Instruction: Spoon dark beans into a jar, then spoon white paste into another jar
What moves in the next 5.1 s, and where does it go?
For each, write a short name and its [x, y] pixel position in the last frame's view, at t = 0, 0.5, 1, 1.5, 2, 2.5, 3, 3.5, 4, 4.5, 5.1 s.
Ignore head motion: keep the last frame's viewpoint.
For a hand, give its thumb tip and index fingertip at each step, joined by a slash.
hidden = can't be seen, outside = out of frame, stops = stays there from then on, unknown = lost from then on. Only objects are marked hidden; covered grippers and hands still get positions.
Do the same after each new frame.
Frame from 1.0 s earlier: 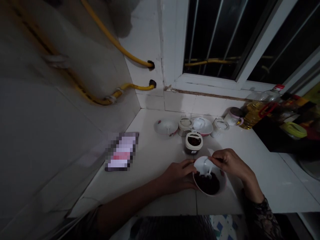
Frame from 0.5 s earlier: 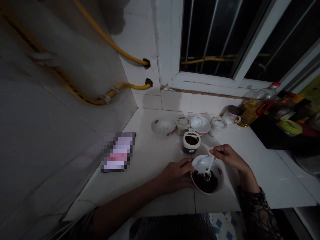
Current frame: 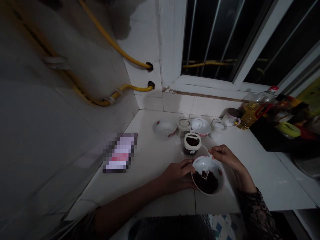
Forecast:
small white plastic spoon: [208, 166] [204, 137] [205, 143] [202, 168] [205, 162] [204, 162] [204, 161] [203, 136] [208, 154] [208, 169] [208, 164]
right hand: [207, 151]/[215, 159] [213, 129]/[212, 139] [216, 136]/[215, 146] [200, 159]/[206, 167] [206, 150]/[213, 159] [205, 148]/[213, 158] [205, 148]/[211, 157] [213, 132]/[211, 139] [215, 145]/[218, 155] [207, 156]/[217, 166] [210, 149]/[216, 160]

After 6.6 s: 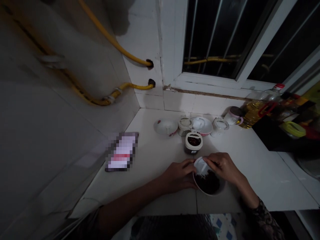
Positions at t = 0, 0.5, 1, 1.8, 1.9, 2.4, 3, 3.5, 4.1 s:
small white plastic spoon: [205, 169] [208, 166] [209, 163] [205, 135] [208, 139] [207, 173] [208, 161] [209, 160] [203, 137]
right hand: [205, 159]/[206, 164] [211, 152]/[217, 163] [213, 149]/[218, 161] [212, 133]/[211, 139] [218, 134]/[216, 141] [207, 162]/[214, 172] [210, 148]/[216, 159] [211, 148]/[216, 159] [210, 133]/[211, 140]

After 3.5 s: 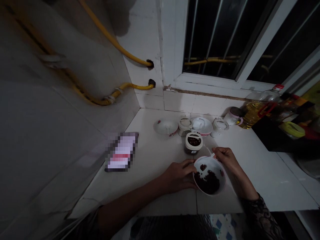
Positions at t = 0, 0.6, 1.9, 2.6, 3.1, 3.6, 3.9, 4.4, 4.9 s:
small white plastic spoon: [209, 161] [203, 137] [212, 168] [211, 159] [201, 136] [207, 159] [207, 169] [210, 165] [211, 164]
right hand: [211, 148]/[216, 160] [210, 134]/[211, 140] [214, 154]/[222, 164] [215, 146]/[220, 158] [208, 132]/[208, 139] [213, 153]/[214, 160] [207, 159]/[211, 170] [213, 151]/[218, 162] [213, 150]/[218, 161]

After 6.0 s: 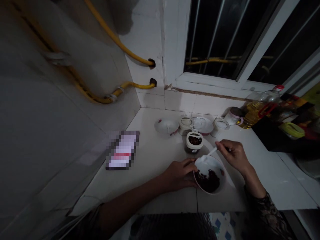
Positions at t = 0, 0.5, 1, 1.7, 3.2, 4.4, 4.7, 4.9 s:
small white plastic spoon: [210, 154] [209, 170] [212, 164] [212, 163] [212, 161] [214, 166] [212, 145] [209, 133]
right hand: [216, 143]/[219, 153] [209, 159]/[216, 170] [214, 150]/[222, 161] [215, 150]/[219, 161] [216, 155]/[220, 160] [217, 151]/[223, 162] [218, 134]/[221, 145] [218, 125]/[217, 136]

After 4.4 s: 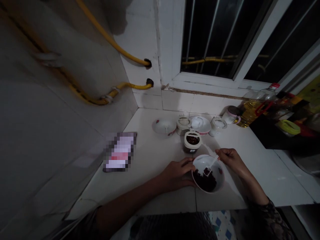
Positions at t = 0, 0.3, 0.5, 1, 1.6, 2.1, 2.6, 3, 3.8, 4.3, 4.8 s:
small white plastic spoon: [212, 165] [210, 144] [207, 133] [210, 140] [210, 170] [211, 167] [210, 170] [212, 166] [201, 134] [195, 138] [196, 137]
right hand: [215, 150]/[221, 161] [216, 133]/[219, 144] [215, 124]/[215, 135] [220, 134]/[219, 142] [209, 160]/[219, 171] [214, 154]/[220, 165] [213, 156]/[220, 167] [214, 152]/[220, 163] [208, 128]/[209, 136] [198, 139]/[201, 141] [198, 136]/[196, 134]

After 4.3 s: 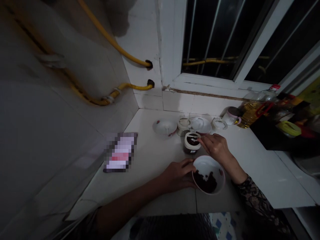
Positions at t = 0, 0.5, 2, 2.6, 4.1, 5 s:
small white plastic spoon: [195, 139] [197, 137] [209, 153] [205, 157] [208, 167] [205, 137]
right hand: [198, 140]/[201, 142] [199, 137]/[197, 135] [210, 145]/[212, 148] [207, 152]/[207, 158] [207, 153]/[212, 160] [214, 137]/[210, 139]

